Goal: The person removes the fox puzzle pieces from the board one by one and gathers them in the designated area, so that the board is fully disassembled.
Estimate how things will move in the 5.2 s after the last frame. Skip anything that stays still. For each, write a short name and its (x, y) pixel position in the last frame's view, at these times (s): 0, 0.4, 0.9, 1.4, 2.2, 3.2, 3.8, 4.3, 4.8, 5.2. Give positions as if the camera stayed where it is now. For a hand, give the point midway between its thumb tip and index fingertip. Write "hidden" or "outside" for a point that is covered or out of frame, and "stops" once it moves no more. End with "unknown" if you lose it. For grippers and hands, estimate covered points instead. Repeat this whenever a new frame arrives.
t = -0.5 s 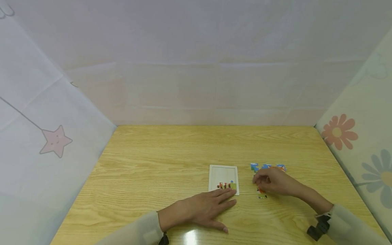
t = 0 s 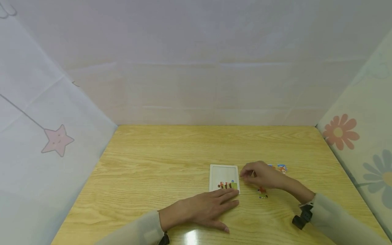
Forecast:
puzzle piece with fox legs: (224, 185) (224, 185) (224, 185) (225, 186) (225, 186) (226, 183) (236, 182) (249, 183) (261, 186) (268, 189)
right hand: (235, 179) (225, 178) (216, 179) (215, 181) (215, 182) (217, 180) (229, 177) (241, 180) (253, 182) (261, 185)

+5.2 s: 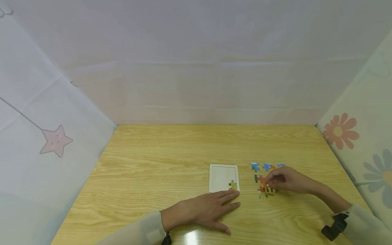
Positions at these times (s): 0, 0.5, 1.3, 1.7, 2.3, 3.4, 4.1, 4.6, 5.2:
right hand: (261, 185) (266, 188) (267, 188) (266, 186) (249, 181) (225, 181) stops

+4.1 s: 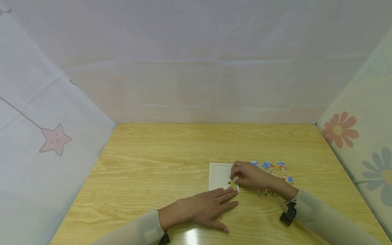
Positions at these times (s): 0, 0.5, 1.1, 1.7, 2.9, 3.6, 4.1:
green corner puzzle piece: (233, 184) (233, 185) (233, 185) (239, 181) (274, 184) (288, 191) (292, 192)
right hand: (226, 181) (226, 180) (225, 181) (232, 176) (265, 179) (279, 183) (283, 185)

